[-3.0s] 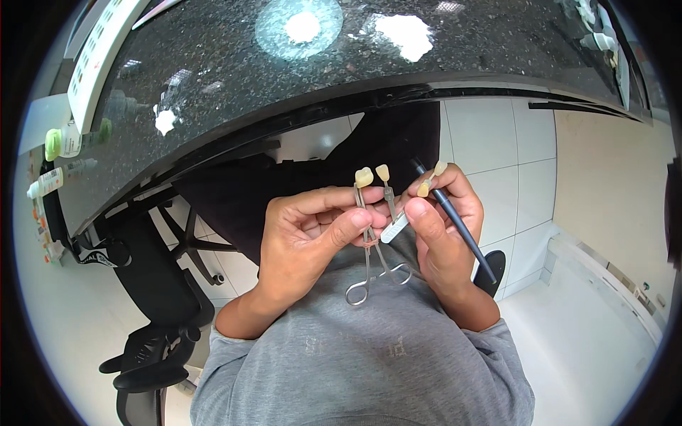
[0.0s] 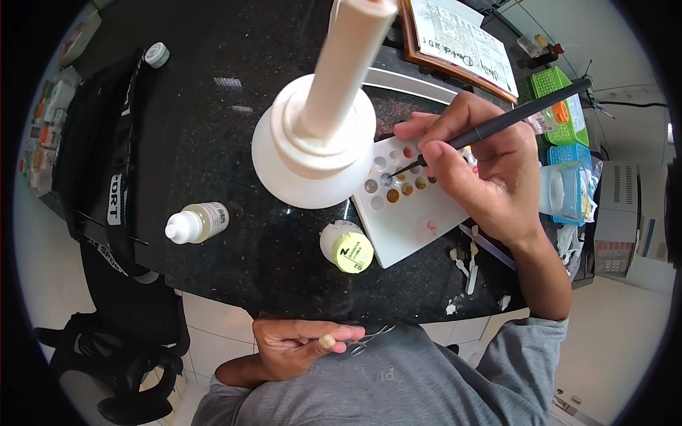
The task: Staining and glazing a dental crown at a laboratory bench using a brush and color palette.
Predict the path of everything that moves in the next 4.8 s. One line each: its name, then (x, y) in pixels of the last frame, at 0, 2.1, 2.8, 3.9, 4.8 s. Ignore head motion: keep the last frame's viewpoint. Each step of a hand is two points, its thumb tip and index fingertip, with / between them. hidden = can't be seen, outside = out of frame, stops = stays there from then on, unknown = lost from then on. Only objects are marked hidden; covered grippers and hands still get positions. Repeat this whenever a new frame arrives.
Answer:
metal forceps with dental crown: (341, 343) (408, 331) (415, 329) stops
dark fine-tipped brush: (492, 126) (471, 357) stops
left hand: (335, 342)/(347, 327) (411, 336)/(409, 325) (420, 334)/(417, 323) stops
right hand: (435, 152)/(434, 151) (439, 357)/(465, 343) (436, 358)/(459, 343) (442, 356)/(463, 341) (436, 361)/(457, 344)

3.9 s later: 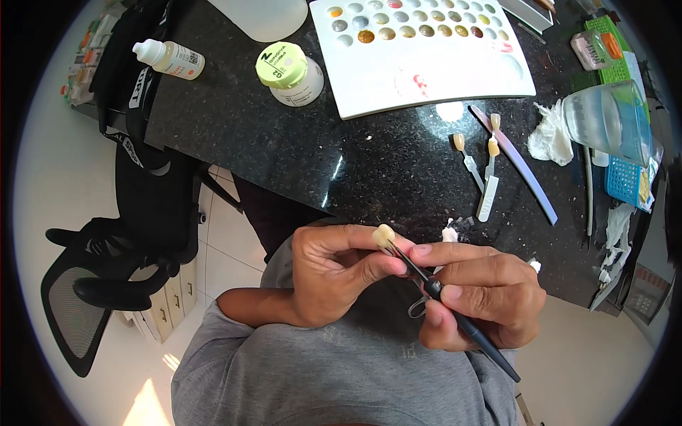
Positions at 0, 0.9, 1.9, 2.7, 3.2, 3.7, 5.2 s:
right hand: (419, 306)/(452, 288) (406, 310)/(444, 293) (401, 306)/(439, 294) (408, 309)/(447, 297) (412, 298)/(449, 282) (410, 298)/(447, 289) (403, 293)/(444, 286)

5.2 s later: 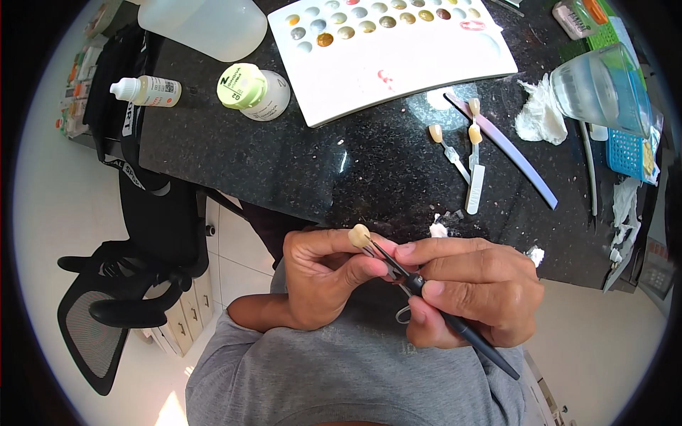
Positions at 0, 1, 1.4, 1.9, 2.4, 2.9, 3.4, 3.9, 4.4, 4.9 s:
metal forceps with dental crown: (376, 253) (379, 256) (380, 255) (380, 255) (377, 255) (375, 255) (378, 256) (385, 257) (335, 248) (302, 244)
dark fine-tipped brush: (443, 311) (446, 317) (444, 315) (442, 316) (446, 318) (443, 314) (445, 317) (462, 324) (611, 170) outside
left hand: (379, 260)/(388, 251) (382, 264)/(391, 252) (383, 264)/(392, 249) (382, 264)/(389, 251) (379, 265)/(389, 249) (377, 269)/(389, 247) (378, 270)/(390, 245) (383, 266)/(393, 245) (342, 259)/(338, 236) (306, 253)/(302, 228)
right hand: (392, 296)/(433, 286) (398, 301)/(434, 292) (396, 303)/(433, 290) (392, 301)/(428, 291) (398, 303)/(436, 293) (394, 297)/(432, 288) (399, 300)/(435, 291) (419, 306)/(449, 297) (547, 147)/(527, 97) outside

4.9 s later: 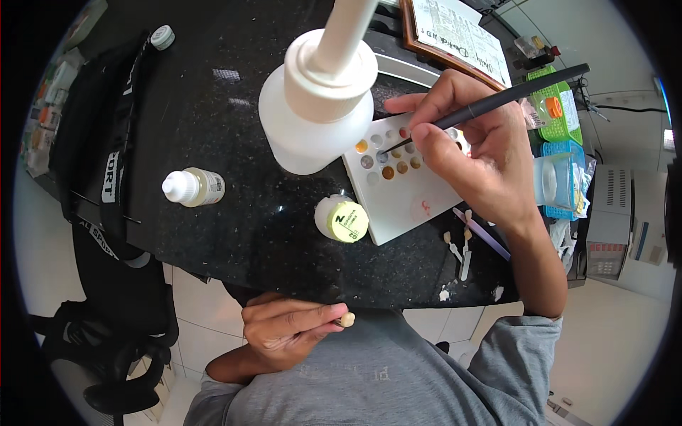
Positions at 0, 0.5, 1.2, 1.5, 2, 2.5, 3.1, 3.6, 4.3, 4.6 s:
metal forceps with dental crown: (341, 321) (342, 325) (347, 318) (358, 309) (355, 313) (357, 315) (356, 316) (356, 316) (351, 319) (350, 319)
dark fine-tipped brush: (485, 105) (488, 113) (503, 131) (507, 290) (446, 336) (446, 336) (444, 337) (476, 319) (483, 103) (480, 106)
left hand: (346, 326)/(338, 307) (342, 330)/(341, 306) (346, 325)/(343, 304) (347, 315)/(353, 297) (340, 312)/(349, 297) (342, 312)/(349, 295) (343, 312)/(349, 297) (343, 313)/(350, 299) (340, 315)/(344, 300) (341, 317)/(345, 303)
right hand: (427, 135)/(425, 131) (430, 145)/(425, 142) (478, 140)/(459, 141) (507, 302)/(497, 273) (420, 336)/(441, 321) (424, 338)/(441, 321) (423, 340)/(438, 322) (462, 319)/(476, 296) (437, 119)/(428, 122) (428, 129)/(428, 134)

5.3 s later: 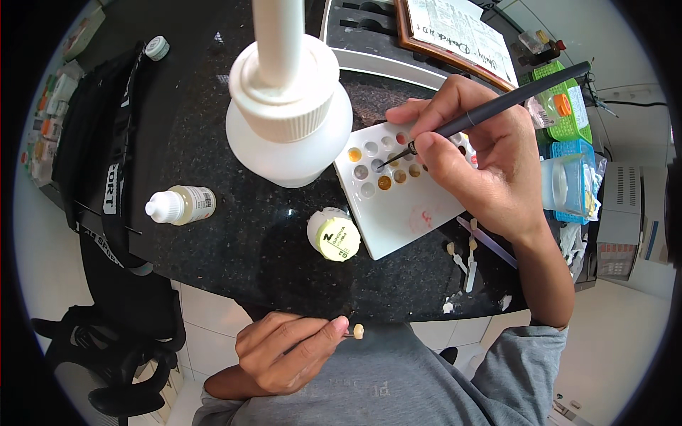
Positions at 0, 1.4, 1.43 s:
dark fine-tipped brush: (485, 110) (448, 355) (447, 355)
right hand: (429, 143)/(428, 142) (428, 359)/(446, 342) (427, 359)/(445, 342)

